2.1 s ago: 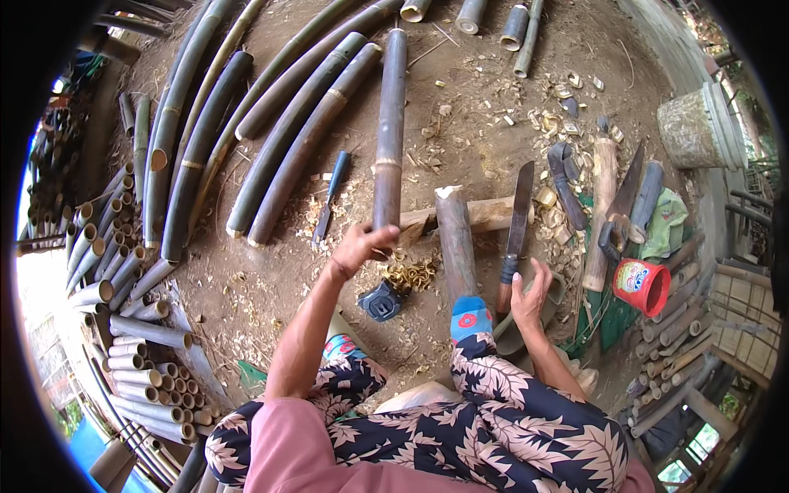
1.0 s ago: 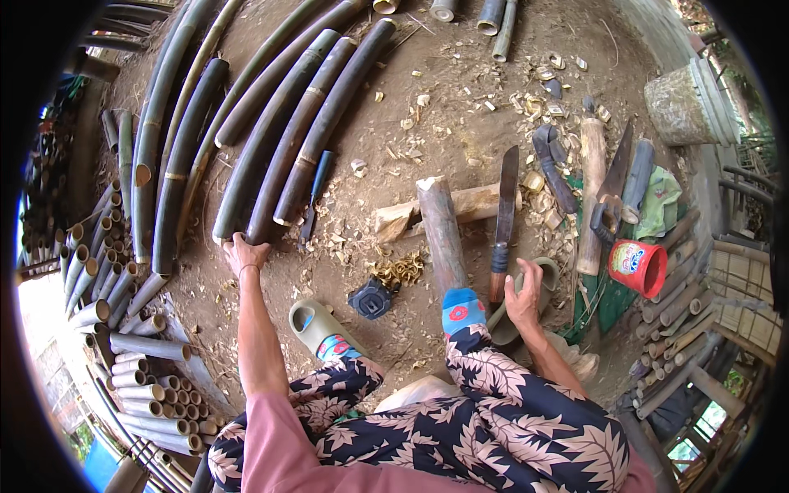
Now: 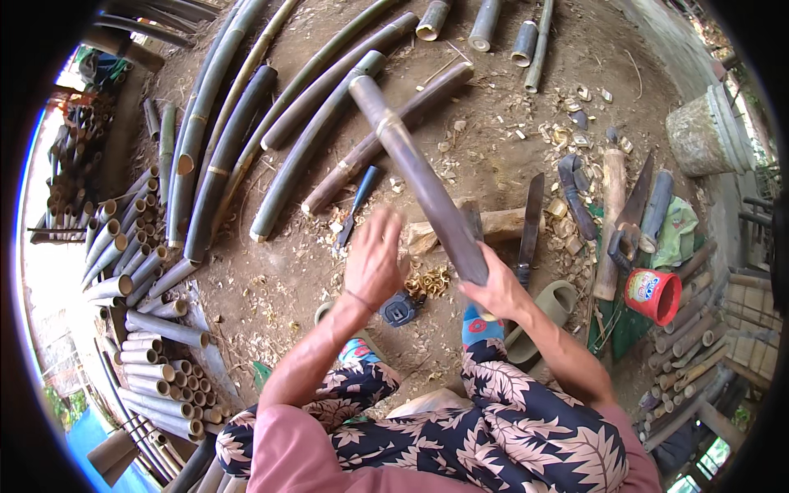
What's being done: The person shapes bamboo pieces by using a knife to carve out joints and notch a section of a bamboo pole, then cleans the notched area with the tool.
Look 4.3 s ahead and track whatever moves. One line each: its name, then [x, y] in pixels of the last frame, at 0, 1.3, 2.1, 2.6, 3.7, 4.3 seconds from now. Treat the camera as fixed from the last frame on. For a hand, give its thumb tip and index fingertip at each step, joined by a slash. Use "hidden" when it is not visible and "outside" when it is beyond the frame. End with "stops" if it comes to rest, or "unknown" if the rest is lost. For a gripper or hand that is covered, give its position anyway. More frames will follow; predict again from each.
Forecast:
dark bamboo section with carved end: [419, 176] [414, 208] [461, 140] [312, 251] [431, 250] [427, 266]
machete with wrapped handle: [529, 240] [529, 240] [529, 240] [534, 244] [588, 213] [534, 257]
left hand: [406, 252]/[402, 212] [407, 223]/[445, 233] [519, 186]/[478, 153] [343, 249]/[305, 185] [429, 345]/[379, 254] [433, 339]/[384, 258]
right hand: [461, 287]/[470, 248] [456, 351]/[461, 313] [528, 321]/[543, 295] [516, 290]/[544, 264] [591, 269]/[586, 255] [553, 271]/[556, 260]

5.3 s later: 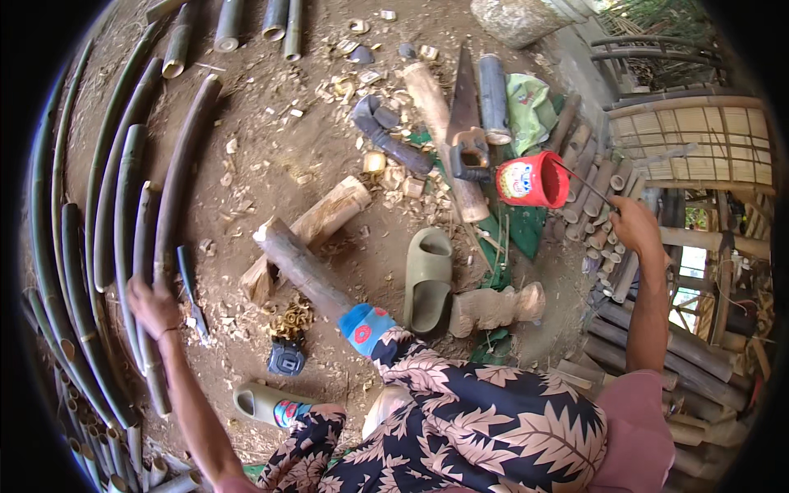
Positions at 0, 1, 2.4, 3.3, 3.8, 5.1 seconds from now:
dark bamboo section with carved end: [144, 296] [146, 298] [146, 298] [155, 291] [142, 311] [200, 244]
machete with wrapped handle: [598, 195] [408, 274] [182, 327] [330, 304] [377, 357] [384, 355]
thick pale wooden club: [444, 138] [444, 138] [394, 142] [363, 159] stops
left hand: [155, 278]/[133, 269] [329, 275]/[305, 278] [263, 286]/[267, 291] [165, 313]/[142, 297] [151, 323]/[142, 313] [269, 261]/[217, 231]
right hand: [616, 217]/[615, 204] [482, 285]/[492, 245] [406, 220]/[424, 180] [419, 266]/[420, 250] [428, 331]/[425, 303] [446, 289]/[442, 268]

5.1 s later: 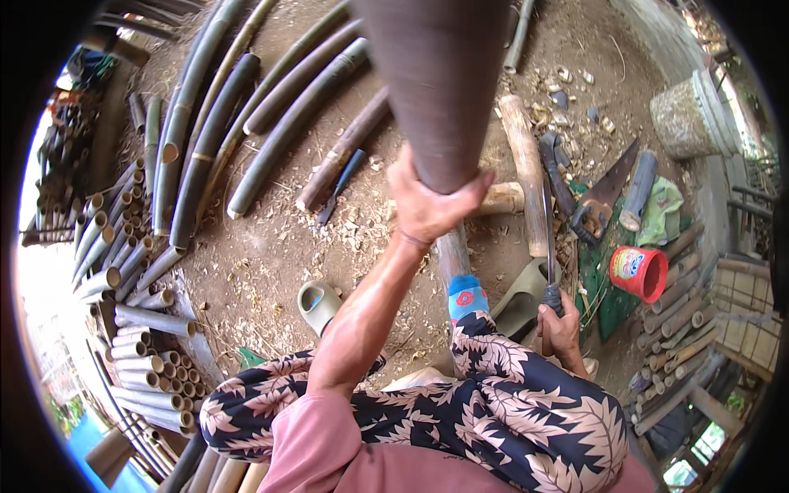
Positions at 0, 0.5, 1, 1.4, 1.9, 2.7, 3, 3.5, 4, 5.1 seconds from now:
dark bamboo section with carved end: [444, 136] [441, 153] [389, 250] [410, 233] [366, 186] [455, 154] [448, 155] [455, 154] [419, 112] [450, 116]
machete with wrapped handle: [550, 259] [565, 256] [531, 252] [535, 233] [534, 228] [518, 264] [502, 281] [497, 279] [495, 276] [488, 264]
left hand: [485, 178]/[449, 140] [481, 213]/[455, 181] [454, 248]/[403, 186] [445, 257]/[398, 190] [467, 219]/[430, 169] [485, 198]/[449, 152] [486, 201]/[450, 156] [489, 206]/[458, 168] [486, 196]/[460, 174] [490, 201]/[455, 166]
right hand: [541, 307]/[545, 290] [550, 307]/[552, 292] [525, 301]/[535, 288] [533, 281]/[541, 266] [531, 273]/[534, 262] [523, 302]/[533, 291] [508, 328]/[520, 311] [509, 323]/[518, 306] [507, 318]/[515, 307] [508, 314]/[522, 297]

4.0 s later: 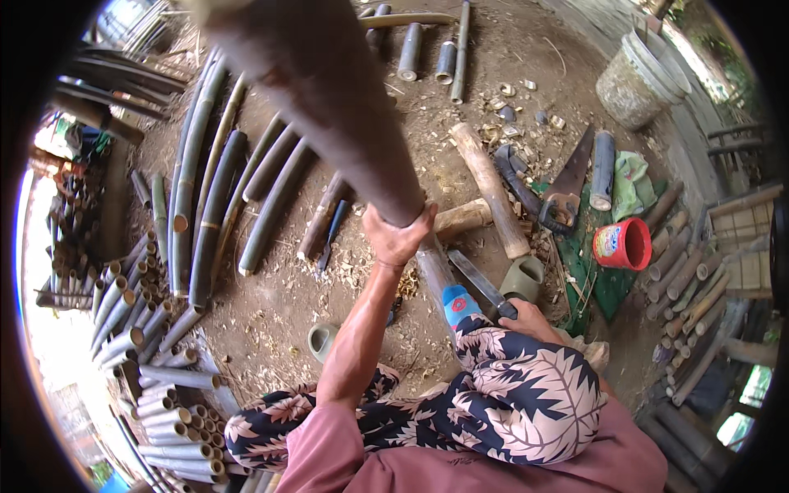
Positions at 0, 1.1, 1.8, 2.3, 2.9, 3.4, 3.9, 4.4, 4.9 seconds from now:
dark bamboo section with carved end: [367, 154] [391, 161] [372, 163] [264, 251] [274, 262] stops
machete with wrapped handle: [483, 286] [475, 277] [478, 275] [517, 238] [352, 203] [372, 240] stops
thick pale wooden club: [491, 187] [491, 187] [491, 187] [491, 187] [488, 176] [524, 160] [516, 156] [460, 181] [439, 213]
left hand: [436, 206]/[415, 196] [442, 211]/[412, 191] [424, 205]/[393, 181] [278, 270]/[256, 270] [375, 221]/[372, 222] [363, 244]/[340, 256] [362, 248]/[336, 261] stops
right hand: [502, 320]/[509, 310] [504, 318]/[514, 301] [508, 316]/[520, 296] [517, 283]/[524, 272] [488, 219]/[503, 189] [529, 196]/[529, 184] [519, 192]/[507, 172] [477, 233]/[476, 172] [472, 234]/[454, 182]

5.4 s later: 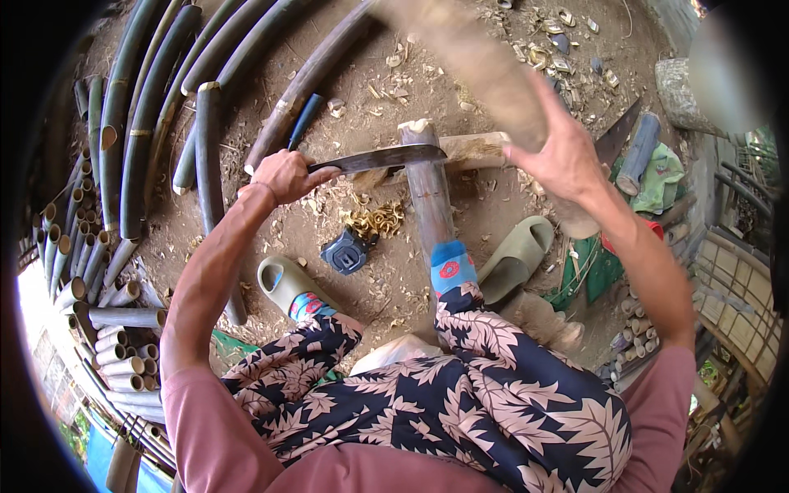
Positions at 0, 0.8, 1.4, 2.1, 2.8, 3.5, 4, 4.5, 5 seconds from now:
machete with wrapped handle: [349, 163] [345, 168] [350, 133] [361, 225] [360, 214] [364, 210] [358, 207] [365, 203] [358, 200]
thick pale wooden club: [505, 99] [473, 160] [557, 105] [557, 136] [478, 271] [489, 282] [493, 223] [503, 283] [488, 239]
left hand: [334, 174]/[310, 176] [340, 176]/[314, 181] [341, 145]/[301, 141] [330, 242]/[322, 235] [325, 229]/[318, 228] [327, 224]/[320, 223] [325, 220]/[317, 217] stops
right hand: [513, 156]/[519, 79] [521, 184]/[524, 112] [542, 174]/[574, 101] [550, 210]/[573, 143] [513, 249]/[486, 224] [520, 244]/[504, 219] [532, 237]/[517, 200] [531, 249]/[519, 222] [531, 260]/[520, 222]

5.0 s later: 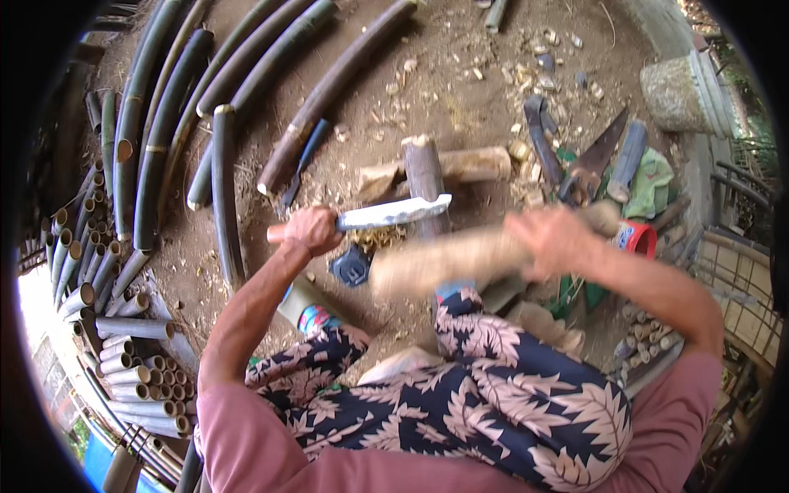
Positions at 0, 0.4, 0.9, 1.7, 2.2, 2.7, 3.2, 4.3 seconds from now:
machete with wrapped handle: [366, 217] [364, 221] [367, 210] [367, 170] [366, 174] [362, 176] [366, 175] [368, 235]
thick pale wooden club: [487, 250] [473, 276] [511, 209] [573, 184] [506, 146] [479, 141] [521, 107] [558, 136]
left hand: [336, 231]/[329, 229] [336, 232]/[328, 231] [339, 224]/[330, 220] [351, 177]/[314, 188] [350, 183]/[313, 193] [352, 186]/[316, 198] [355, 186]/[318, 200] [345, 235]/[334, 218]
right hand: [527, 268]/[515, 232] [518, 265]/[513, 231] [527, 230]/[515, 202] [568, 251]/[587, 189] [502, 206]/[530, 131] [492, 177]/[499, 107] [501, 159]/[531, 96] [541, 172]/[572, 113]

